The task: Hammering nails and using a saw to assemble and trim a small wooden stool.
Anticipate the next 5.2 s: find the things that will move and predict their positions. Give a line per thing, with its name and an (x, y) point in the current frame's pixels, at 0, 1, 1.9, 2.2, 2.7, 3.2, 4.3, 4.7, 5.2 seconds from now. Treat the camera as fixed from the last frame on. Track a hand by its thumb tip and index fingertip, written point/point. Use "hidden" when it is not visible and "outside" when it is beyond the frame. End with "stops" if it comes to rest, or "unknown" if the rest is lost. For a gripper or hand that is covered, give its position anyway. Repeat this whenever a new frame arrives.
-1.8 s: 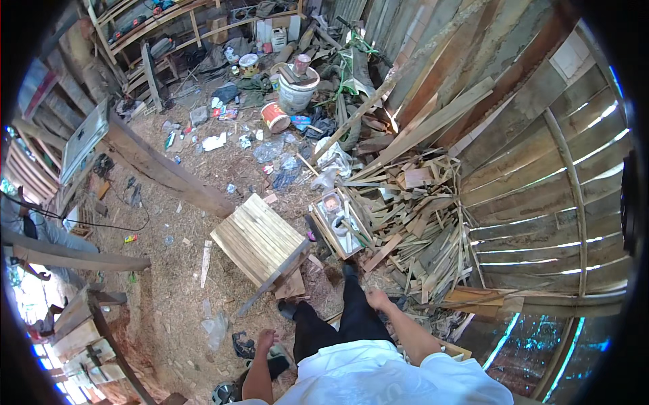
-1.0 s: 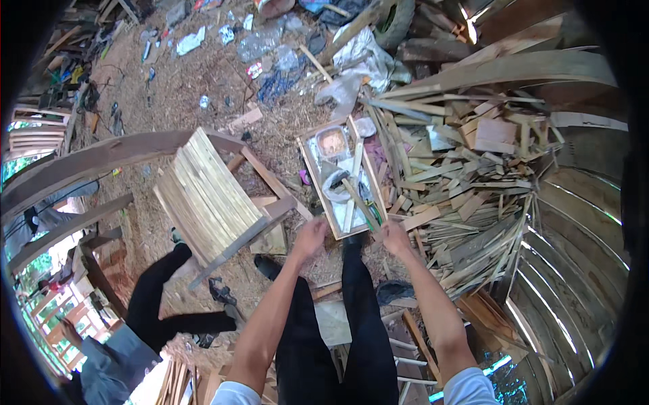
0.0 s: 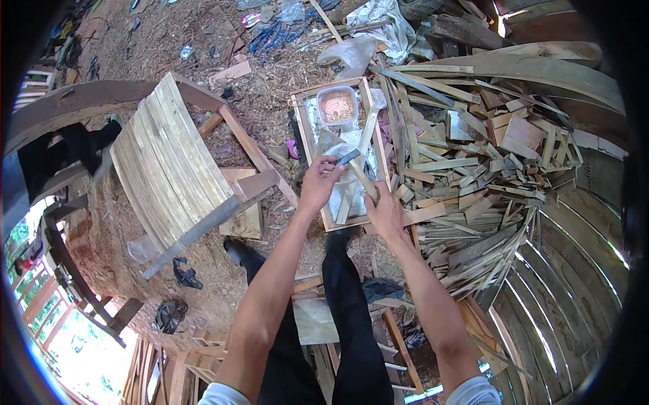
wooden-handled hammer: (364, 180) (357, 170) (261, 232) (196, 250) (179, 235) (194, 200) (171, 199) (196, 183) (203, 213)
left hand: (338, 166)/(331, 160) (343, 173)/(344, 169) (241, 208)/(249, 198) (175, 225)/(180, 222) (185, 223)/(181, 221) (177, 214)/(179, 210) (159, 206)/(155, 203) (146, 198)/(141, 195) (160, 216)/(160, 208)
right hand: (368, 197)/(374, 187) (356, 181)/(360, 165) (262, 215)/(269, 207) (205, 239)/(211, 236) (189, 232)/(191, 226) (203, 202)/(205, 195) (187, 206)/(187, 194) (198, 187)/(200, 175) (203, 214)/(206, 206)

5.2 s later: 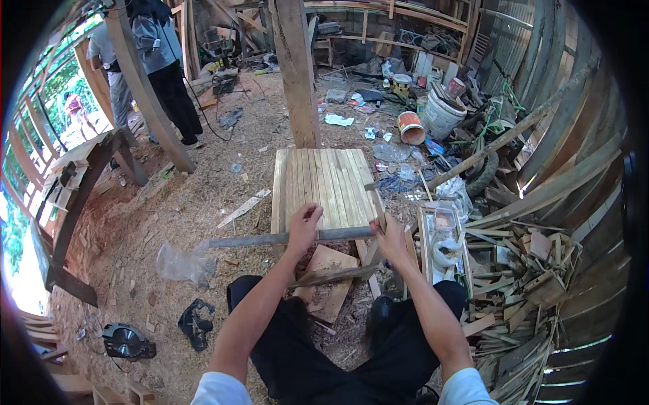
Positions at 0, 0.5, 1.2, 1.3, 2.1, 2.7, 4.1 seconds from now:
wooden-handled hammer: (381, 217) (372, 228) (361, 234) (362, 240) (363, 249) (369, 237) (371, 253)
small metal nail: hidden (352, 222) (337, 231) (338, 232) (338, 231) (338, 233) (356, 258)
left hand: (322, 208)/(320, 206) (346, 218)/(349, 214) (337, 229)/(335, 225) (339, 231)/(337, 228) (339, 233)/(336, 230) (341, 233)/(337, 230) (347, 260)/(349, 255)
right hand: (373, 222)/(378, 218) (357, 225)/(358, 226) (355, 233)/(356, 228) (355, 243)/(356, 237) (359, 246)/(363, 245) (360, 242)/(366, 242) (362, 257)/(362, 259)

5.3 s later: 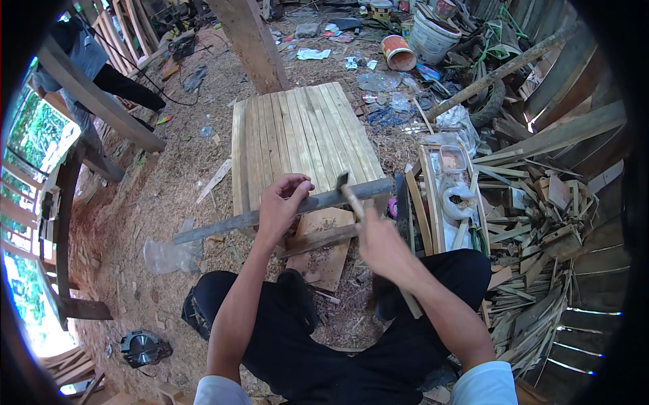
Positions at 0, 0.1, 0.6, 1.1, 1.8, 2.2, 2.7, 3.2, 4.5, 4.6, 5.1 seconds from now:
wooden-handled hammer: (363, 220) (377, 216) (385, 213) (380, 212) (378, 212) (378, 213) (376, 213) (356, 218) (358, 212) (358, 213) (356, 220)
left hand: (306, 181)/(308, 178) (310, 184)/(311, 181) (309, 189)/(309, 188) (313, 193)/(313, 190) (314, 195)/(315, 191) stops
right hand: (360, 227)/(368, 224) (371, 220)/(378, 219) (379, 215)/(387, 215) (374, 215)/(382, 214) (371, 216)/(380, 210) (372, 217)/(381, 210) (369, 214)/(375, 204) (352, 225)/(354, 215) (353, 221)/(354, 206) (352, 220)/(354, 206) (350, 225)/(352, 214)

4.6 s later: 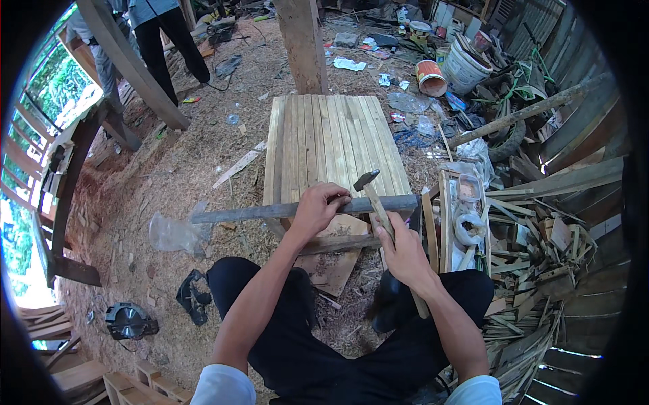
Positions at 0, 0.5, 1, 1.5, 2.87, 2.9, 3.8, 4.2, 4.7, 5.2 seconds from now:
left hand: (347, 201)/(346, 196) (347, 203)/(346, 197) (348, 203)/(347, 197) (348, 203)/(347, 198) (347, 203)/(345, 197) (346, 203)/(345, 197) (350, 202)/(348, 197) (348, 202)/(347, 197) (345, 202)/(347, 198) (322, 175)/(301, 155)
right hand: (381, 228)/(383, 215) (378, 233)/(380, 223) (380, 228)/(383, 214) (378, 232)/(380, 224) (374, 234)/(381, 228) (373, 235)/(380, 229) (381, 249)/(385, 236) (381, 243)/(389, 243) (381, 246)/(390, 249) (385, 240)/(391, 240)

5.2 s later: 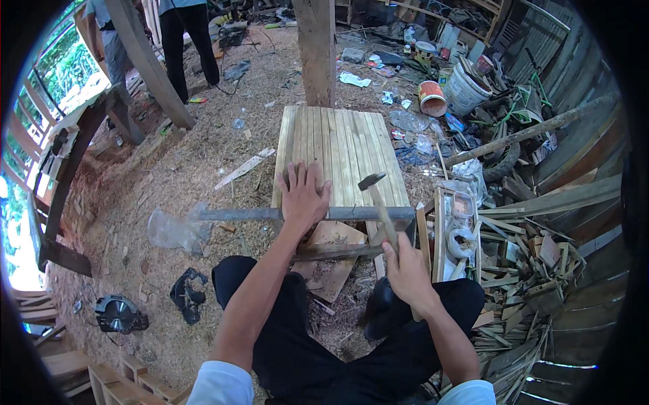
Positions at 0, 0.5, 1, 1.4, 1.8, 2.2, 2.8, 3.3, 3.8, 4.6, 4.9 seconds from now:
wooden-handled hammer: (388, 225) (383, 233) (392, 225) (385, 232) (379, 241) (417, 219) (461, 219) (468, 233) (463, 234) (452, 199) (404, 216)
small metal nail: hidden hidden hidden hidden hidden hidden hidden hidden hidden (434, 215) (409, 214)
left hand: (328, 183)/(309, 164) (327, 183)/(309, 168) (326, 184)/(306, 168) (326, 185)/(305, 168) (326, 185)/(306, 168) (325, 185)/(305, 169) (383, 206)/(388, 195) (460, 242)/(460, 243) (452, 241)/(451, 240) (433, 217)/(429, 214) (335, 194)/(335, 189)
right hand: (386, 245)/(391, 246) (386, 249)/(392, 253) (387, 241)/(395, 245) (386, 249)/(395, 250) (381, 254)/(391, 255) (411, 231)/(411, 235) (456, 228)/(460, 226) (463, 243)/(467, 237) (459, 244)/(462, 239) (449, 205)/(451, 204) (401, 224)/(406, 214)

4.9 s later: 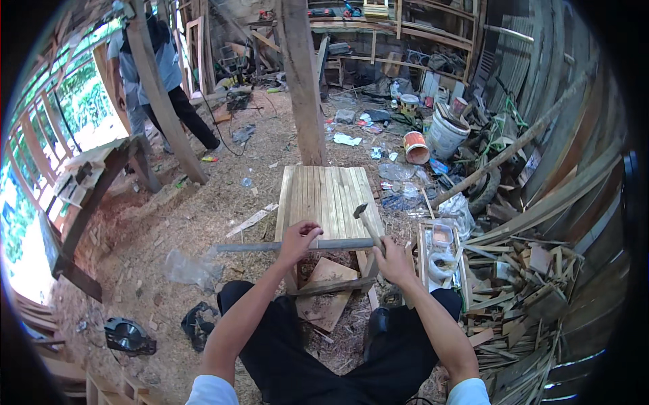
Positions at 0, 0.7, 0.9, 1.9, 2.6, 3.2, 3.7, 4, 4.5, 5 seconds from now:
wooden-handled hammer: (377, 242) (358, 256) (357, 252) (354, 257) (359, 236) (363, 246) (368, 253) (365, 251) (359, 255) (361, 246)
small metal nail: (384, 242) (330, 244) (331, 245) (332, 245) (346, 249) (330, 233) (335, 241) stops
left hand: (321, 229)/(322, 226) (332, 245)/(330, 242) (332, 246)/(330, 242) (332, 247)/(329, 244) (339, 252)/(340, 247) (329, 232)/(329, 231) (335, 242)/(334, 239) stops
right hand: (375, 248)/(380, 241) (356, 262)/(359, 259) (356, 261)/(359, 256) (357, 266)/(361, 260) (349, 248)/(355, 242) (359, 249)/(364, 247) (364, 256)/(370, 256) (361, 254)/(365, 253) (358, 261)/(363, 258) (359, 255)/(364, 251)

